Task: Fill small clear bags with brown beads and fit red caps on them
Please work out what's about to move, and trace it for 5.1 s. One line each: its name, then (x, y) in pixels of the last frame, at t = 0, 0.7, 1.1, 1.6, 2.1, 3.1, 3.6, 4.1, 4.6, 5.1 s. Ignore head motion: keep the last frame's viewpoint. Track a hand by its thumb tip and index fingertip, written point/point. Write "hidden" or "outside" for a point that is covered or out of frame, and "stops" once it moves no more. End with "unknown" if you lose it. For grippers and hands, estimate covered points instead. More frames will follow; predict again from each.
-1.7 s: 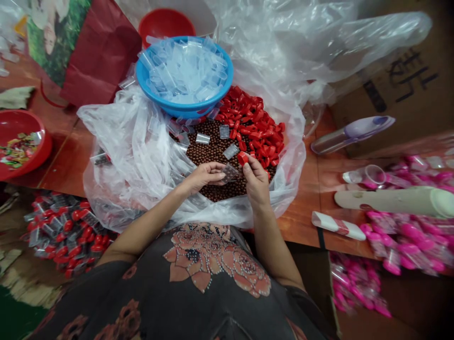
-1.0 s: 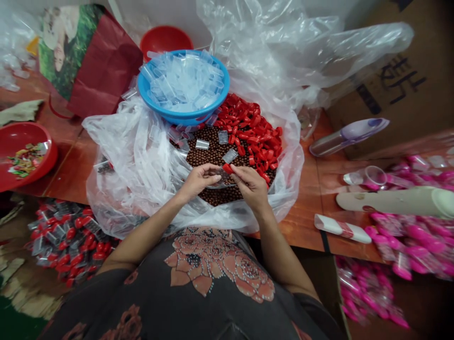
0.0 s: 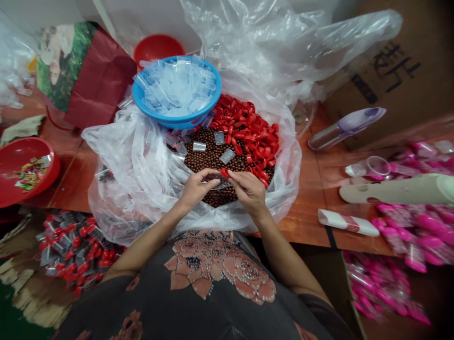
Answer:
small clear plastic container: (221, 182) (219, 184) (217, 185) (212, 191) (209, 197) (132, 180) (108, 177) (89, 174) stops
red plastic cap: (225, 173) (221, 175) (220, 176) (216, 179) (209, 186) (130, 171) (110, 169) (94, 167) stops
small clear plastic container: (227, 156) (227, 156) (227, 156) (227, 156) (227, 156) (227, 156) (227, 156) (228, 156) (227, 164) (236, 165)
left hand: (220, 181)/(221, 174) (221, 177)/(223, 166) (220, 178)/(220, 164) (209, 166)/(220, 169) (201, 174)/(208, 170) (136, 171)/(148, 167) (106, 144)/(109, 142) (228, 160)/(228, 153) (228, 168)/(229, 165) (238, 168)/(238, 163)
right hand: (231, 181)/(225, 172) (223, 181)/(221, 170) (228, 177)/(230, 164) (208, 196)/(213, 172) (199, 199)/(201, 182) (188, 201)/(186, 176) (250, 171)/(246, 170) (248, 159)/(249, 158) (259, 170)/(262, 162) (262, 172)/(263, 162)

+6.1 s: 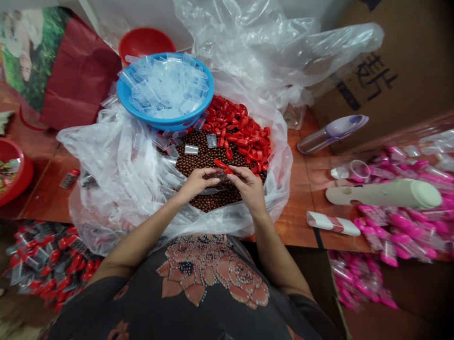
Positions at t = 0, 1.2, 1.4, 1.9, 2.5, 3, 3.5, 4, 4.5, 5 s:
small clear plastic container: (221, 178) (208, 184) (211, 186) (212, 186) (205, 194) (183, 188) (136, 187) (91, 186) stops
red plastic cap: (228, 170) (214, 173) (216, 176) (213, 175) (208, 182) (184, 178) (133, 178) (84, 178) stops
small clear plastic container: (191, 149) (191, 149) (191, 149) (191, 149) (191, 149) (191, 149) (191, 149) (194, 145) (211, 169) (225, 162)
red plastic cap: hidden hidden hidden hidden hidden hidden hidden (237, 155) (245, 179) (234, 185)
left hand: (221, 181)/(223, 171) (211, 175)/(214, 175) (214, 179)/(217, 177) (198, 161)/(218, 173) (207, 172)/(215, 182) (172, 168)/(177, 168) (93, 150)/(96, 148) (199, 146)/(197, 143) (210, 170)/(214, 163) (225, 164)/(227, 158)
right hand: (229, 174)/(228, 166) (225, 171)/(222, 169) (222, 176)/(217, 173) (206, 195)/(213, 170) (203, 201)/(207, 174) (197, 201)/(198, 174) (232, 159)/(227, 156) (235, 162)/(238, 153) (242, 180)/(246, 178) (237, 189)/(231, 187)

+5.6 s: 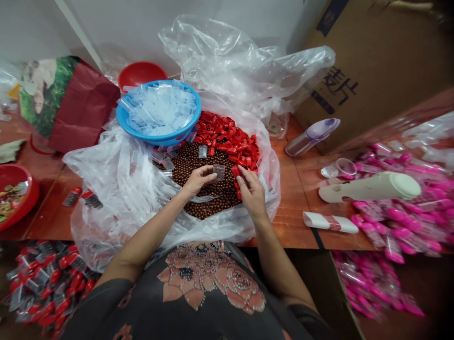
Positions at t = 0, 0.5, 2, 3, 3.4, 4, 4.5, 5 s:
small clear plastic container: (218, 173) (215, 179) (210, 195) (209, 195) (206, 195) (139, 206) (79, 215) (79, 215)
red plastic cap: (236, 171) (221, 173) (213, 182) (209, 181) (205, 184) (143, 196) (83, 206) (83, 206)
small clear plastic container: (203, 151) (203, 151) (203, 151) (203, 151) (203, 151) (203, 151) (203, 149) (201, 170)
left hand: (219, 175)/(219, 169) (217, 181)/(219, 173) (201, 173)/(220, 182) (198, 178)/(215, 177) (200, 175)/(212, 181) (92, 173)/(89, 164) (205, 153)/(204, 145) (201, 173)/(201, 169)
right hand: (239, 176)/(236, 164) (228, 179)/(220, 172) (205, 201)/(210, 175) (201, 202)/(208, 175) (195, 203)/(195, 177) (218, 166)/(213, 163) (238, 165)/(231, 163) (210, 156)/(208, 150)

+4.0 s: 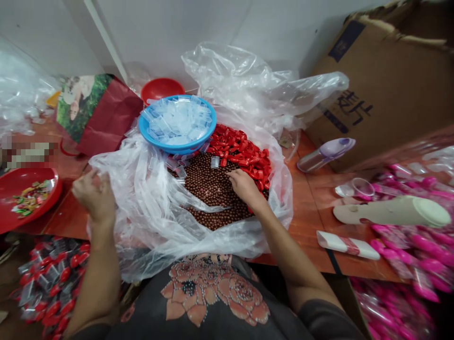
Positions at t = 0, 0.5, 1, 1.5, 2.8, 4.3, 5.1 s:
small clear plastic container: (154, 209) (95, 214) stops
red plastic cap: (156, 200) (101, 206) stops
small clear plastic container: (215, 162) (216, 159) (212, 179) (224, 175) (220, 198) (210, 212) (135, 205)
red plastic cap: hidden hidden (223, 164) (251, 183) (222, 189) (214, 201) (141, 196)
left hand: (115, 175)/(114, 167) (218, 163)/(217, 156) (213, 182)/(213, 178) (227, 179)/(226, 176) (222, 199)/(219, 191) (214, 194)/(220, 202) unknown
right hand: (231, 177)/(225, 174) (251, 177)/(244, 175) (222, 166)/(221, 160) (248, 186)/(249, 180) (217, 203)/(221, 184) (210, 219)/(212, 196) (197, 193)/(190, 189)

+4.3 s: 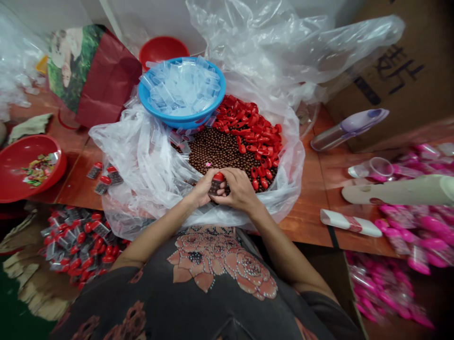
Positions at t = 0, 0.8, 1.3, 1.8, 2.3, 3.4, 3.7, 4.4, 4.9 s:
small clear plastic container: (215, 187) (141, 180) (98, 176) stops
red plastic cap: (219, 177) (144, 171) (102, 168) stops
small clear plastic container: (184, 147) hidden hidden (210, 154) (225, 155) (228, 156) (226, 159) (226, 167) (227, 174)
red plastic cap: hidden hidden hidden hidden (250, 147) (242, 148) (233, 151) (245, 160) (229, 164)
right hand: (215, 193)/(217, 171) (201, 169)/(194, 166) (213, 164)/(203, 160) (254, 157)/(246, 153) (255, 150)/(247, 145) (241, 152)/(240, 144) (237, 154)/(234, 145) (255, 154)/(254, 144) (228, 169)/(225, 161)

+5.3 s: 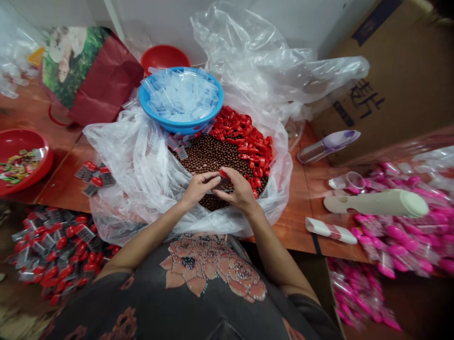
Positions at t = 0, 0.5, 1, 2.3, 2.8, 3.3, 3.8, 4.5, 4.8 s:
small clear plastic container: (222, 184) (214, 188) (218, 190) (206, 190) (75, 182) hidden hidden hidden hidden
red plastic cap: (223, 174) (218, 178) (220, 176) (207, 180) (85, 168) hidden hidden hidden hidden
left hand: (221, 178)/(225, 175) (216, 170)/(223, 177) (216, 172)/(226, 172) (206, 170)/(214, 168) (94, 160)/(102, 160) (110, 178)/(109, 175) (57, 219)/(61, 217) unknown
right hand: (215, 190)/(218, 168) (231, 178)/(233, 173) (221, 181)/(223, 163) (202, 194)/(206, 175) (201, 199)/(198, 181) (198, 203)/(192, 190) (199, 203)/(193, 193) (225, 161)/(223, 150) (217, 139)/(225, 128)

